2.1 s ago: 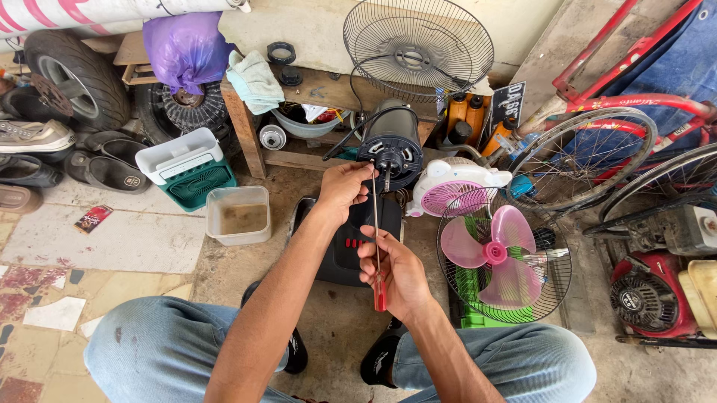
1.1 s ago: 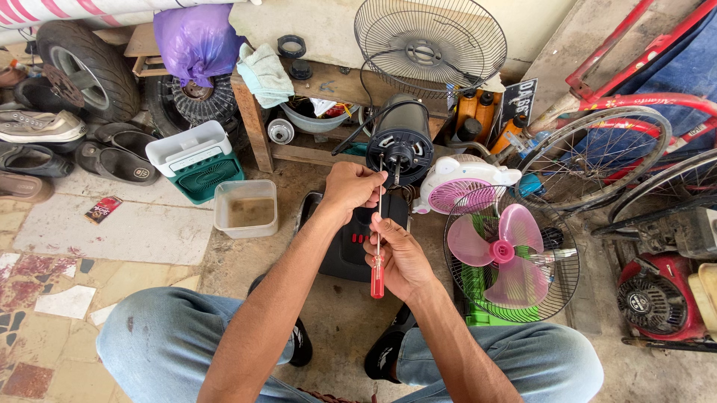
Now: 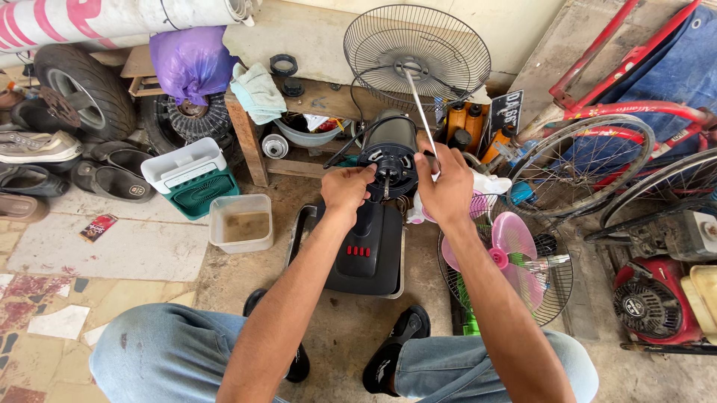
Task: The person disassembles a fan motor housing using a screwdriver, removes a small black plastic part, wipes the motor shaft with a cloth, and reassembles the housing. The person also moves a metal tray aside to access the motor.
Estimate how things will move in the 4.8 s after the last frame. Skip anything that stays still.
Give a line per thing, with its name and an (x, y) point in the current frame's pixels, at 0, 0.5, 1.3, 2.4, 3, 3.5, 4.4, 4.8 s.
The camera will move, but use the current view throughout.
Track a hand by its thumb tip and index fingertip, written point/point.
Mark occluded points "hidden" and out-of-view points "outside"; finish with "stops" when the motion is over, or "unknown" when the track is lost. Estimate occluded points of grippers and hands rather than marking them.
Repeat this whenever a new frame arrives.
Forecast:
red-handled screwdriver: (423, 121) (407, 137) (406, 137) (403, 142) (401, 142) (401, 143) (402, 144) (406, 123)
small metal screw: hidden hidden hidden hidden hidden hidden (334, 175) (320, 143)
left hand: (374, 168)/(369, 176) (369, 165)/(365, 179) (369, 163)/(366, 176) (371, 166)/(368, 182) (369, 168)/(370, 184) (365, 168)/(363, 184) (345, 166)/(343, 172) (328, 141)/(329, 136)
right hand: (419, 158)/(424, 146) (412, 157)/(414, 146) (412, 161)/(415, 157) (410, 163)/(413, 158) (409, 163)/(412, 154) (410, 164)/(412, 154) (407, 170)/(416, 151) (409, 150)/(418, 145)

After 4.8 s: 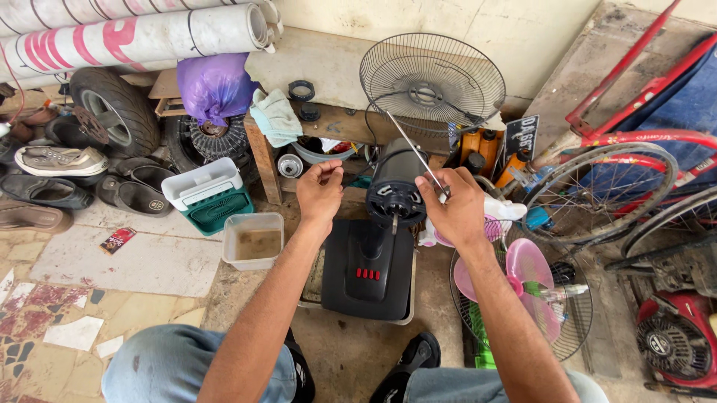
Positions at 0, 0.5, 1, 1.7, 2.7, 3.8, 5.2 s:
red-handled screwdriver: (418, 154) (385, 98) (379, 102) (411, 115) (427, 296) (411, 282) (413, 268)
small metal screw: (333, 170) (335, 128) hidden hidden hidden hidden hidden
left hand: (341, 169)/(341, 164) (340, 129)/(338, 120) (349, 132)/(351, 133) (370, 123)/(363, 117) (424, 231)/(433, 241) (392, 196)/(403, 224) (392, 188)/(403, 212)
right hand: (420, 181)/(430, 177) (390, 121)/(400, 117) (400, 121)/(395, 116) (433, 155)/(422, 148) (437, 307)/(413, 302) (420, 288)/(399, 289) (416, 283)/(403, 269)

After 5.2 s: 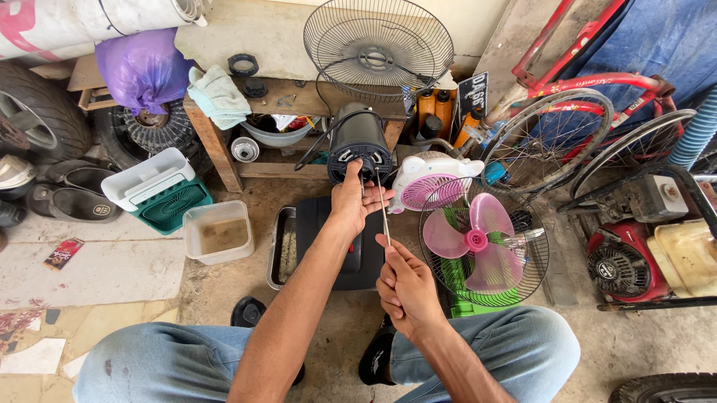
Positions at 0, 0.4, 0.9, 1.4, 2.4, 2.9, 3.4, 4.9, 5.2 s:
red-handled screwdriver: (387, 235) (394, 247) (383, 248) (385, 247) (395, 229) (403, 195) (409, 185) (396, 197) (414, 213)
right hand: (391, 249)/(377, 238) (401, 246)/(382, 241) (386, 247)/(377, 248) (388, 238)/(373, 238) (407, 209)/(395, 214) (384, 173)/(380, 180) (383, 174)/(388, 181) (382, 174)/(393, 183) (413, 200)/(406, 199)

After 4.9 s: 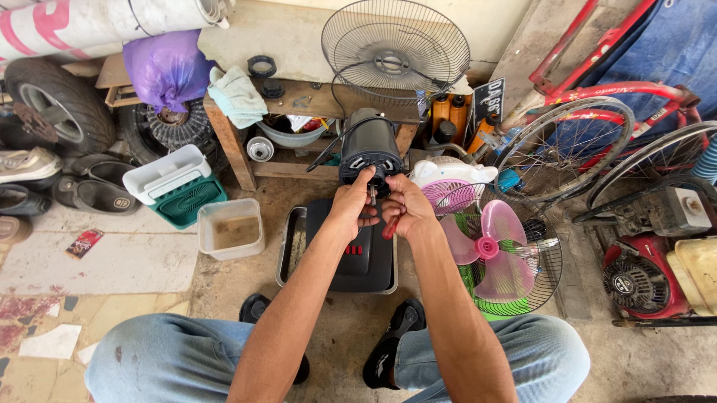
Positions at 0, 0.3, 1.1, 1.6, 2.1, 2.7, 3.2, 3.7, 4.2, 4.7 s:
red-handled screwdriver: (401, 201) (418, 219) (398, 259) (392, 255) (394, 249) (392, 252) (392, 252) (370, 253) (352, 273) (344, 269)
left hand: (371, 168)/(371, 194) (366, 170)/(376, 195) (387, 189)/(393, 190) (384, 185)/(390, 188) (382, 182)/(391, 188) (383, 185)/(390, 190) (384, 184)/(391, 189) (380, 189)/(385, 194) (373, 218)/(376, 227) (361, 203)/(363, 213)
right hand: (389, 178)/(399, 188) (418, 206)/(412, 204) (402, 239)/(388, 241) (398, 234)/(384, 236) (395, 226)/(395, 237) (395, 216)/(386, 224) (392, 216)/(391, 229) (408, 177)/(397, 186) (389, 171)/(389, 179) (391, 173)/(396, 182)

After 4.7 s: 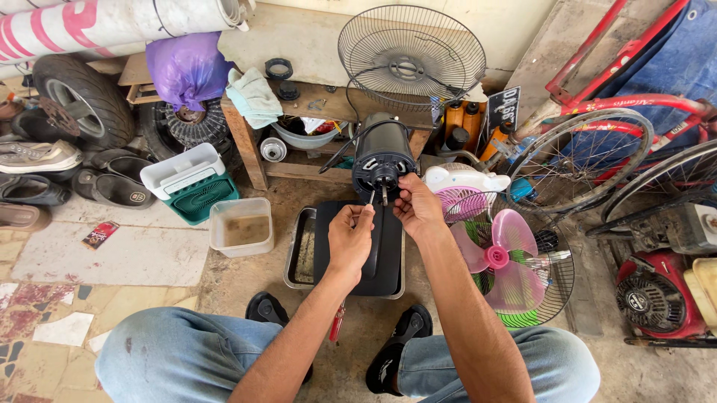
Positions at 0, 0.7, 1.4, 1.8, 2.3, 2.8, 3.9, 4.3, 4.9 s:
red-handled screwdriver: (352, 272) (345, 265) (368, 244) (367, 243) (366, 244) (367, 244) (366, 244) (367, 245) (351, 243)
left hand: (371, 206)/(373, 216) (360, 198)/(363, 209) (388, 187)/(385, 199) (388, 187)/(385, 202) (386, 188)/(384, 201) (386, 190)/(384, 204) (385, 189)/(384, 205) (385, 191)/(383, 205) (374, 186)/(374, 203)

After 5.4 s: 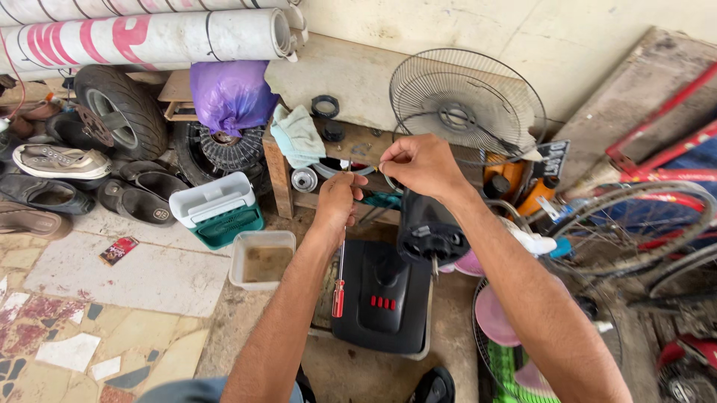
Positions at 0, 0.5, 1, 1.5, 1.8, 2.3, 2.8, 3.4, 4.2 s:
red-handled screwdriver: (342, 249) (341, 222) (342, 216) (367, 158) (400, 139) (408, 127) (400, 130) (390, 141) hidden
small black plastic part: (375, 132) (375, 132) (375, 132) (375, 132) (375, 132) hidden hidden (363, 118) (439, 146)
small metal screw: (380, 168) (374, 148) stops
left hand: (349, 176)/(364, 183) (355, 167)/(365, 175) (356, 161)/(366, 170) (353, 96)/(361, 97) (370, 103)/(365, 107) (377, 131)/(367, 129) (372, 126)/(369, 125) (364, 124)/(367, 118) (436, 152)/(431, 148)
right hand: (385, 169)/(387, 164) (387, 157)/(381, 154) (393, 151)/(385, 147) (369, 160)/(368, 171) (393, 136)/(394, 145) (404, 133)/(404, 144) (399, 135)/(399, 145) (391, 152)/(406, 156) (449, 158)/(441, 147)

